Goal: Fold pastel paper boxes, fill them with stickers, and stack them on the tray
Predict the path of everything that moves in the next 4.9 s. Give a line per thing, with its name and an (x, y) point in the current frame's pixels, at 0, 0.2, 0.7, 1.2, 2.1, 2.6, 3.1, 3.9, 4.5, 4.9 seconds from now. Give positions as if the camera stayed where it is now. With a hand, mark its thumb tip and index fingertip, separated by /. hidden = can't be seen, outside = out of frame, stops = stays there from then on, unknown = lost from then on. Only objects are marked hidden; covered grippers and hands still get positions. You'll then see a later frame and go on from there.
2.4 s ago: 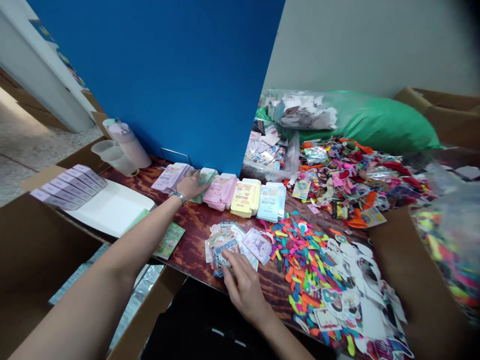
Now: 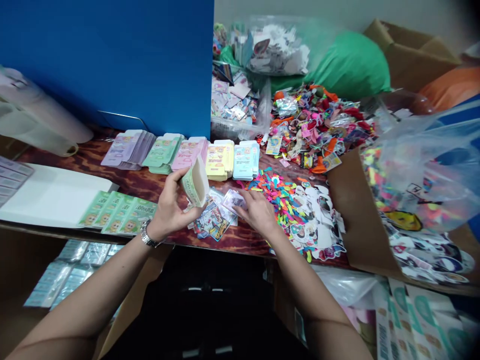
green paper box: (195, 184) (200, 188) (202, 194) (206, 198) (219, 202) (223, 206) (229, 208) (233, 202) (232, 202) (232, 197)
purple sticker card: (233, 201) (234, 201) (230, 203) (223, 195) hidden hidden hidden hidden hidden hidden
small white sticker: hidden hidden hidden hidden (303, 194) (293, 187) (275, 191) (245, 191) hidden hidden
left hand: (206, 204)/(190, 169) (209, 208)/(197, 174) (206, 209)/(196, 185) (206, 207)/(204, 189) (220, 214)/(213, 190) (225, 217)/(220, 192) (228, 219)/(224, 196) (233, 212)/(228, 190) (230, 213)/(227, 191) (232, 209)/(225, 186)
right hand: (233, 206)/(235, 191) (238, 213)/(245, 196) (241, 206)/(238, 202) (242, 195)/(232, 188) (298, 199)/(303, 195) (293, 188)/(291, 188) (275, 188)/(278, 194) (246, 204)/(240, 201) (285, 165)/(283, 161) (289, 164)/(286, 157)

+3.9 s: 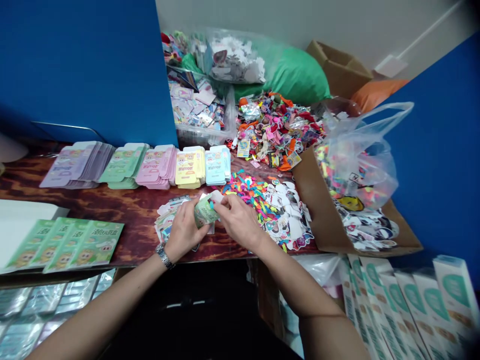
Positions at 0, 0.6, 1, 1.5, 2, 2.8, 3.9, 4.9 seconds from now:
green paper box: (205, 210) (205, 210) (204, 205) (207, 204) (201, 207) (204, 209) (196, 219) (180, 221)
small pink trinket packet: hidden hidden (258, 159) (245, 159) (207, 193) hidden hidden hidden
small wrapped trinket: hidden hidden hidden hidden hidden (233, 149) (203, 205) hidden
left hand: (207, 221)/(201, 199) (205, 222)/(199, 199) (206, 218)/(198, 195) (211, 217)/(200, 196) (208, 219)/(196, 196) (206, 220)/(197, 196) (204, 228)/(196, 203) (191, 232)/(177, 198)
right hand: (219, 211)/(213, 209) (254, 168)/(252, 164) (258, 166)/(255, 160) (252, 161)/(245, 150) (211, 200)/(206, 198) (229, 159)/(231, 155) (208, 211)/(200, 201) (195, 227)/(182, 208)

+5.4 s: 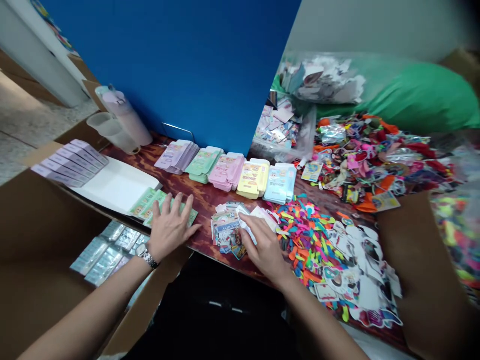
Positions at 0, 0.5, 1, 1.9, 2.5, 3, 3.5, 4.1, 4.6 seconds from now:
green paper box: (203, 161) (211, 159) (213, 158) (244, 210) (245, 218) (240, 217) (231, 209) (236, 211) (242, 218)
left hand: (200, 220)/(194, 194) (218, 164)/(205, 150) (222, 175)/(203, 147) (239, 222)/(243, 189) (243, 221)/(244, 188) (256, 242)/(230, 183) (241, 228)/(231, 191) (238, 223)/(233, 200) (245, 229)/(245, 206)
right hand: (244, 231)/(237, 213) (246, 236)/(239, 221) (249, 223)/(243, 205) (252, 211)/(249, 204) (243, 225)/(256, 199) (268, 206)/(265, 193) (261, 233)/(273, 220) (289, 224)/(283, 217) (259, 228)/(252, 215)

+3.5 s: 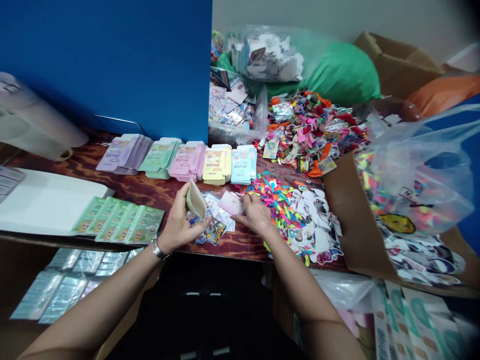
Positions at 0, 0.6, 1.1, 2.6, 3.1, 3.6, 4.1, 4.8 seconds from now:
green paper box: (196, 200) (202, 202) (211, 206) (229, 212) (232, 212) (246, 227) (255, 235) (254, 226)
pale pink sticker card: (230, 203) (239, 201) (219, 203) hidden hidden hidden hidden hidden
white die-cut sticker: hidden hidden hidden (276, 194) (271, 192) (267, 194) (258, 199) (259, 203)
left hand: (208, 217)/(191, 182) (206, 213)/(197, 190) (214, 217)/(210, 194) (229, 225)/(225, 198) (231, 225)/(228, 198) (244, 241)/(248, 209) (241, 240)/(257, 214) (240, 232)/(255, 205)
right hand: (233, 216)/(242, 201) (253, 201)/(248, 196) (224, 212)/(215, 201) (274, 194)/(277, 197) (271, 190)/(273, 196) (273, 186)/(271, 195) (264, 192)/(262, 197) (263, 203)/(264, 205)

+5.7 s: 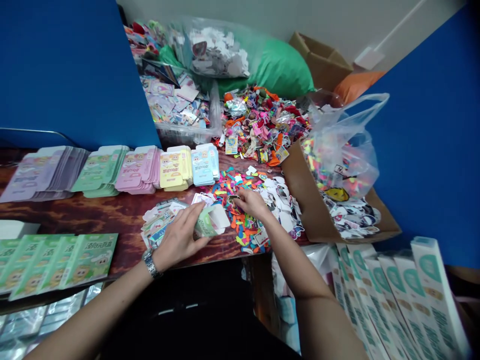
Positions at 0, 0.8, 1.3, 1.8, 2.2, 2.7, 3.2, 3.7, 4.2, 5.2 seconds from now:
green paper box: (211, 221) (202, 207) (205, 210) (204, 207) (199, 201) (199, 203) (191, 203) (184, 208) (180, 211) (176, 219)
pink balloon: hidden (206, 199) (210, 206) (208, 204) (205, 201) (201, 197) (194, 199) (189, 203) (183, 209) hidden
small colorful trinket: hidden hidden (245, 146) (245, 145) (202, 190) hidden hidden hidden hidden hidden
yellow and blue packet: (232, 145) (232, 145) (232, 145) (232, 145) (232, 145) (228, 145) (215, 182) (186, 197) hidden hidden
left hand: (207, 233)/(206, 203) (202, 219)/(198, 192) (206, 221)/(198, 192) (205, 217)/(197, 190) (203, 210)/(192, 184) (201, 214)/(191, 185) (195, 214)/(183, 193) (194, 217)/(179, 197) (189, 223)/(178, 195) (188, 226)/(163, 194)
right hand: (236, 199)/(238, 201) (211, 208)/(204, 205) (244, 150)/(242, 142) (245, 142)/(246, 145) (205, 195)/(201, 198) (226, 153)/(235, 140) (237, 174)/(229, 169) (196, 202)/(182, 194) (198, 210)/(189, 208) (188, 221)/(170, 212)

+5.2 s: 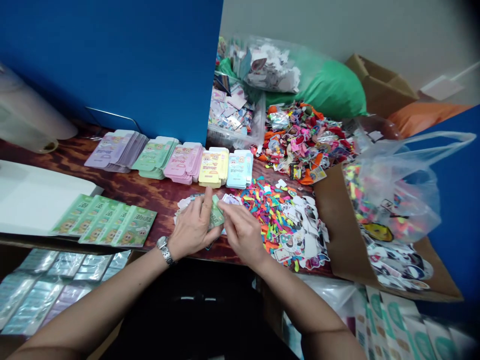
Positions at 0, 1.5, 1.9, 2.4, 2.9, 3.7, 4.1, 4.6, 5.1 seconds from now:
row of green paper boxes: (102, 221) (112, 223) (109, 218) (121, 217) (126, 216) outside outside outside outside
left hand: (220, 223)/(211, 188) (90, 213)/(85, 198) (114, 240)/(100, 208) (124, 240)/(108, 212) (117, 217)/(123, 202) outside outside outside (6, 191)/outside
right hand: (226, 218)/(214, 205) (143, 232)/(151, 207) (147, 225)/(140, 197) (151, 225)/(143, 208) (147, 202)/(148, 196) outside (23, 171)/outside (17, 166)/outside (89, 229)/(76, 225)

